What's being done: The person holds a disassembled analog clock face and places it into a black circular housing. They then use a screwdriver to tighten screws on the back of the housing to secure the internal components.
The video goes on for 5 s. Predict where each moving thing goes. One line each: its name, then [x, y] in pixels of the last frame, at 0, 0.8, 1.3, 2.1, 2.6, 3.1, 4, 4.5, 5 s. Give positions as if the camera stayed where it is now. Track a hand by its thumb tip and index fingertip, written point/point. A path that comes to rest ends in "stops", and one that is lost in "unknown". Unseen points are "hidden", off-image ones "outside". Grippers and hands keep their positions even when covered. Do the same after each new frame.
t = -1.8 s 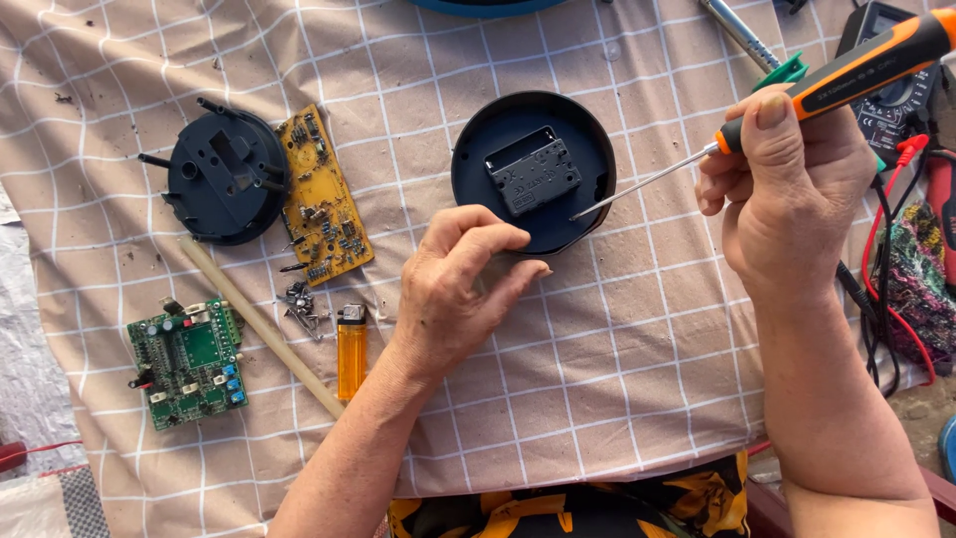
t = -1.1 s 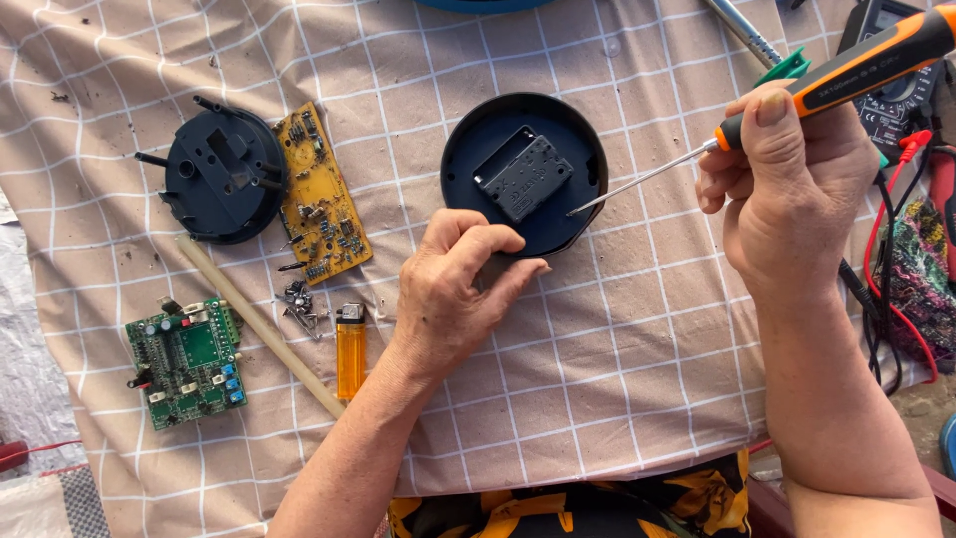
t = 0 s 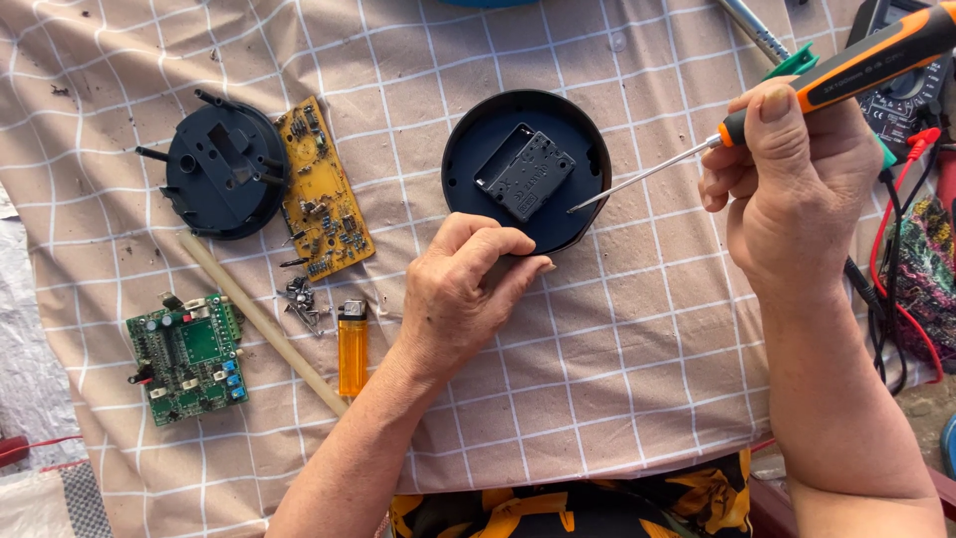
orange and black screwdriver: [783, 106] [776, 107] [769, 107] [750, 109] [753, 111] [759, 109] [788, 128] [822, 141] [814, 145]
right hand: [773, 91]/[745, 109] [764, 92]/[738, 112] [753, 95]/[726, 115] [740, 99]/[715, 122] [741, 99]/[717, 123] [745, 98]/[721, 115] [774, 110]/[764, 125] [822, 114]/[811, 132] [786, 131]/[780, 142]

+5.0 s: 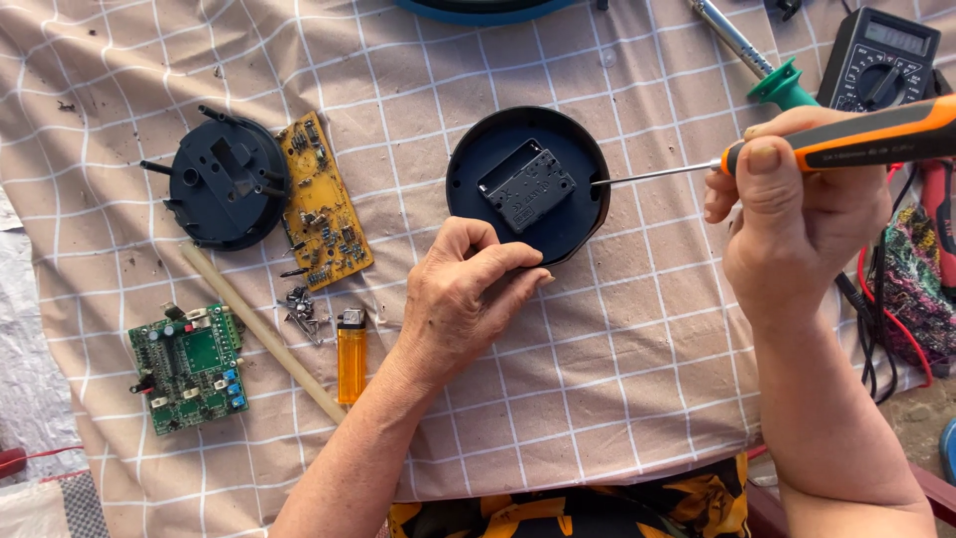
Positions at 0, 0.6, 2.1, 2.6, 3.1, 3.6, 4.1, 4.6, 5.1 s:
black circular clock housing: [527, 185] [537, 198] [571, 236] [583, 238] [569, 238] [589, 258] [597, 264] stops
orange and black screwdriver: [792, 154] [836, 154] [804, 172] [768, 165] [744, 160] [827, 166] [769, 152] [769, 133] [805, 142]
left hand: [540, 275]/[535, 253] [550, 287]/[537, 269] [548, 290]/[520, 256] [552, 286]/[530, 243] [536, 272]/[517, 222] [550, 281]/[524, 210] [557, 296]/[527, 207] [535, 280]/[525, 206] [545, 280]/[525, 205]
right hand: [764, 141]/[761, 151] [852, 132]/[827, 135] [780, 145]/[760, 178] unknown

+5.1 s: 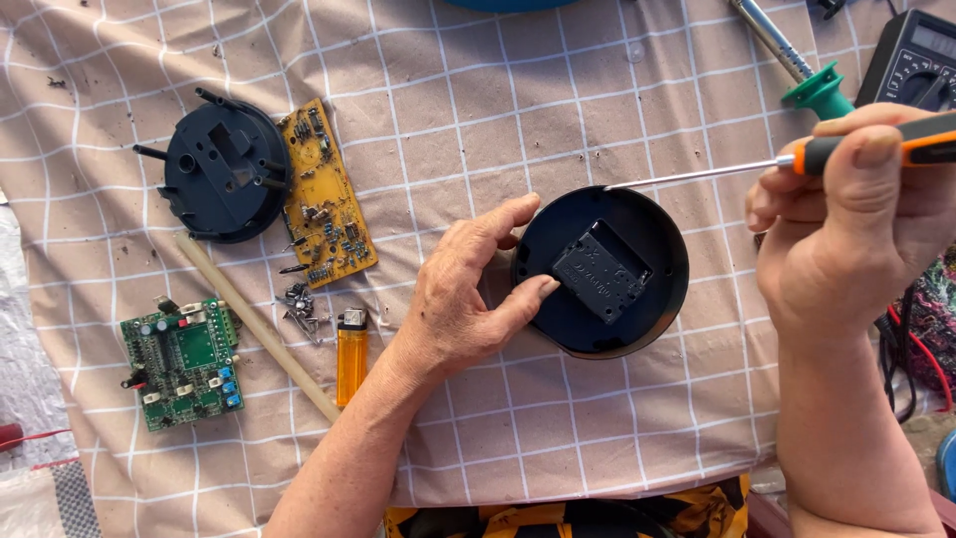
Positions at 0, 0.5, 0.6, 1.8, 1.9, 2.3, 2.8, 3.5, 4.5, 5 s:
black circular clock housing: [600, 272] [600, 271] [599, 272] [604, 293] [605, 291] [609, 300] [617, 298] [614, 299] stops
orange and black screwdriver: [836, 155] [800, 259] [784, 272] [832, 156] [834, 133] [739, 151] [753, 149] [770, 150] [928, 214] outside
left hand: [547, 286]/[529, 206] [506, 251]/[519, 201] [506, 252]/[519, 202] [532, 270]/[523, 209] [535, 267]/[525, 206] [534, 269]/[531, 215] [550, 270]/[544, 215] [498, 228]/[501, 191] [577, 384]/[539, 314] [592, 396]/[559, 329]
right hand: [873, 131]/[842, 139] [795, 254]/[773, 234] [766, 276]/[741, 250] [925, 120]/[821, 151] [842, 102]/[818, 131] [760, 103]/[723, 147] [770, 106]/[732, 150] [787, 96]/[758, 144] outside/[885, 211] [954, 364]/[941, 361]

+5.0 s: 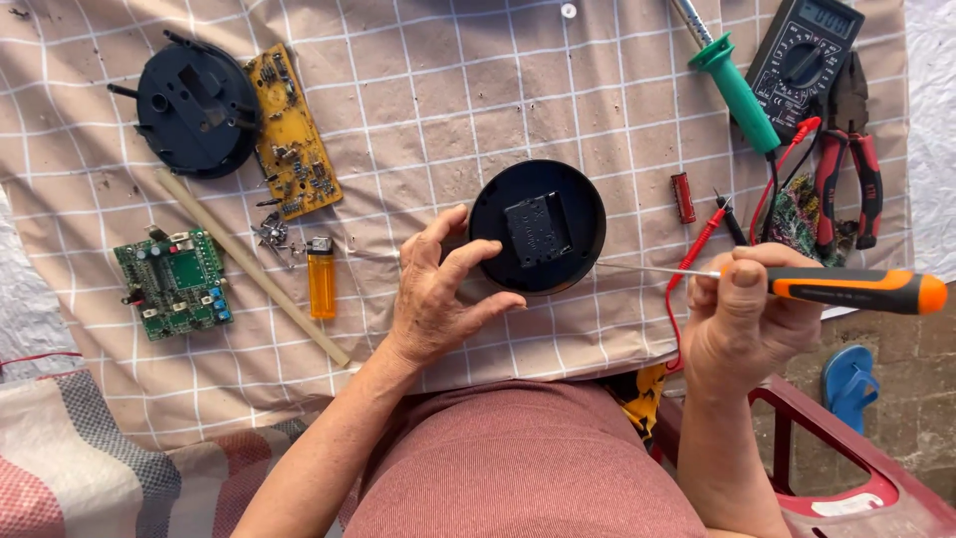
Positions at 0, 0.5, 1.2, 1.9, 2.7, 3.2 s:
black circular clock housing: [536, 227] [537, 228] [538, 221] [535, 220] [528, 214] [505, 219]
orange and black screwdriver: [777, 282] [711, 265] [735, 275] [731, 314] [755, 325] [713, 320]
left hand: [520, 301]/[495, 247] [527, 303]/[492, 238] [529, 297]/[497, 238] [523, 295]/[483, 238] [495, 164]/[508, 142] [465, 290]/[431, 238]
right hand: [746, 263]/[748, 263] [664, 243]/[676, 243] [705, 258]/[707, 255] [691, 305]/[695, 284] [722, 320]/[716, 304] [684, 303]/[692, 294]

